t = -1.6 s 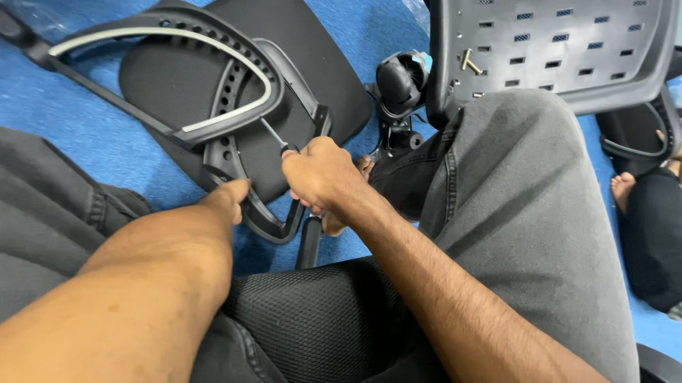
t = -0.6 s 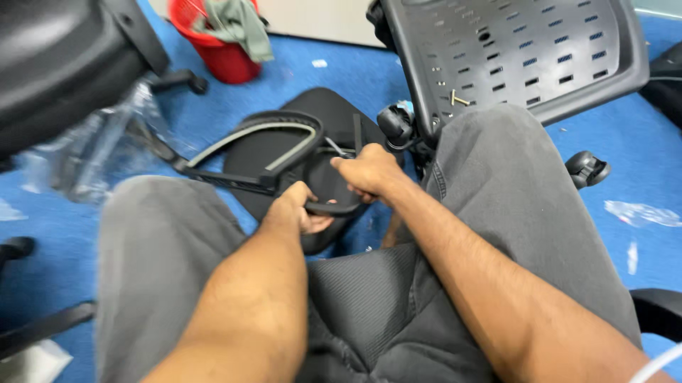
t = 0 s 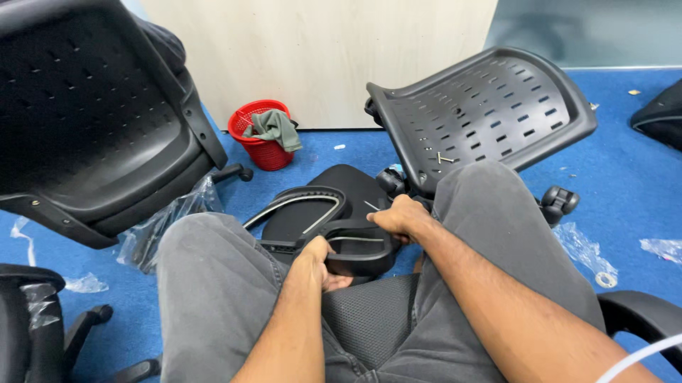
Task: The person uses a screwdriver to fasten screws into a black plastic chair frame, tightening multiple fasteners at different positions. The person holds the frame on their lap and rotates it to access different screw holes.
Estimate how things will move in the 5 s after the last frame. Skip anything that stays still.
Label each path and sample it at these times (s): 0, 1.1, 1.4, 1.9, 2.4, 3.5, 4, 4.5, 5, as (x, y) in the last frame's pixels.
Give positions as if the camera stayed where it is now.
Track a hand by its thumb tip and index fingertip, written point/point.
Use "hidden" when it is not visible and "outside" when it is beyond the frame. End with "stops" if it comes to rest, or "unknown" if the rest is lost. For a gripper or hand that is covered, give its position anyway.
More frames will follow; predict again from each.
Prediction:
black plastic chair armrest frame: (352, 243) (366, 207) (375, 213) (381, 194) (355, 213) (387, 161) (413, 159) (330, 177) (328, 181)
black-handled screwdriver: (379, 212) (419, 217) (427, 197) (417, 182) (368, 199) hidden hidden (376, 192) (371, 208)
left hand: (336, 250)/(342, 262) (342, 198)/(353, 199) (360, 218)/(373, 222) (333, 172)/(350, 199) (329, 175)/(343, 192) (326, 171)/(316, 175) (338, 173)/(334, 184) (269, 108)/(311, 123) (293, 153)/(291, 135)
right hand: (370, 217)/(396, 231) (410, 171)/(413, 209) (403, 188)/(404, 204) (393, 216)/(406, 220) (366, 246)/(389, 235) (409, 177)/(391, 212) (406, 177)/(401, 174) (374, 226)/(395, 203) (361, 233)/(390, 214)

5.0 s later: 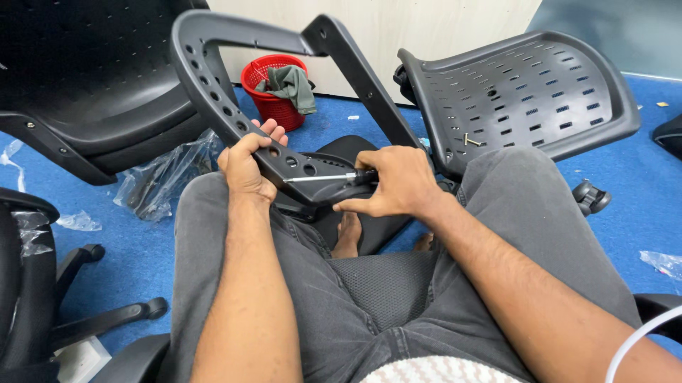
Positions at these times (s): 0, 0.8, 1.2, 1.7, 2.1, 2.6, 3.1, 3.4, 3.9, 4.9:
black plastic chair armrest frame: (304, 160) (335, 172) (311, 201) (318, 201) (321, 207) (331, 209) (331, 209) (331, 208) (320, 210) (319, 205)
black-handled screwdriver: (350, 177) (380, 170) (355, 207) (393, 177) (505, 112) (471, 137) (469, 137) (466, 95) (358, 142) (350, 168)
left hand: (265, 140)/(260, 123) (294, 142)/(297, 112) (285, 147)/(299, 129) (310, 155)/(326, 150) (321, 151)/(320, 155) (332, 151)/(331, 152) (333, 150)/(331, 151) (333, 150)/(332, 151) (318, 146)/(318, 143) (316, 145)/(315, 139)
right hand: (344, 203)/(370, 178) (362, 183)/(387, 198) (339, 226)/(362, 237) (383, 194)/(399, 204) (483, 119)/(486, 124) (467, 152)/(478, 151) (465, 151)/(481, 153) (454, 96)/(453, 105) (341, 167)/(339, 163) (328, 190)/(327, 183)

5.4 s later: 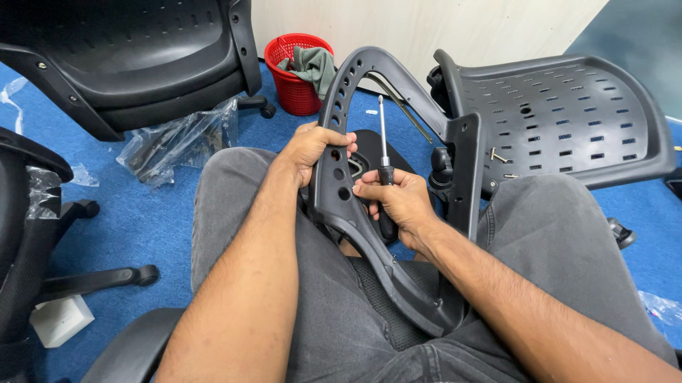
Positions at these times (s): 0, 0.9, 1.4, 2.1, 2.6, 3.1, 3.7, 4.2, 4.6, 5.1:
black plastic chair armrest frame: (341, 202) (342, 205) (341, 216) (338, 207) stops
black-handled screwdriver: (386, 170) (374, 187) (404, 165) (413, 146) (403, 150) (406, 147) (409, 146) (403, 143) (390, 149) (394, 146)
small metal screw: (353, 188) (353, 192) (334, 188) hidden hidden hidden hidden hidden hidden hidden
left hand: (350, 138)/(347, 133) (350, 140)/(352, 138) (338, 146)/(335, 140) (340, 145)/(336, 142) stops
right hand: (358, 189)/(361, 181) (356, 187)/(360, 198) (416, 187)/(412, 162) (412, 148)/(426, 114) (395, 160)/(405, 123) (401, 155)/(412, 121) (401, 130)/(439, 106) (396, 107)/(406, 89) (393, 116)/(393, 98) (388, 119)/(428, 111)

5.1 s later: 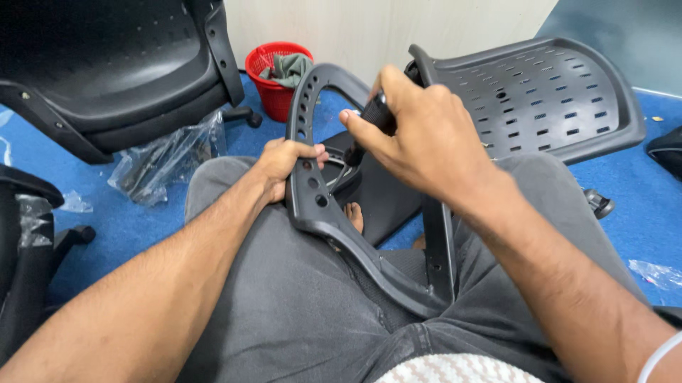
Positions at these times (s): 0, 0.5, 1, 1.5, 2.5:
black plastic chair armrest frame: (321, 209) (324, 206) (337, 199) stops
black-handled screwdriver: (360, 140) (383, 164) (423, 171) (437, 165) (424, 174)
left hand: (318, 150)/(318, 147) (323, 142)/(323, 138) (338, 131)/(335, 127) (351, 121)/(346, 113) (350, 124)/(346, 116)
right hand: (350, 116)/(389, 104) (395, 132)/(432, 148) (428, 184)/(449, 160) (462, 174)/(468, 160) (464, 167)/(476, 186)

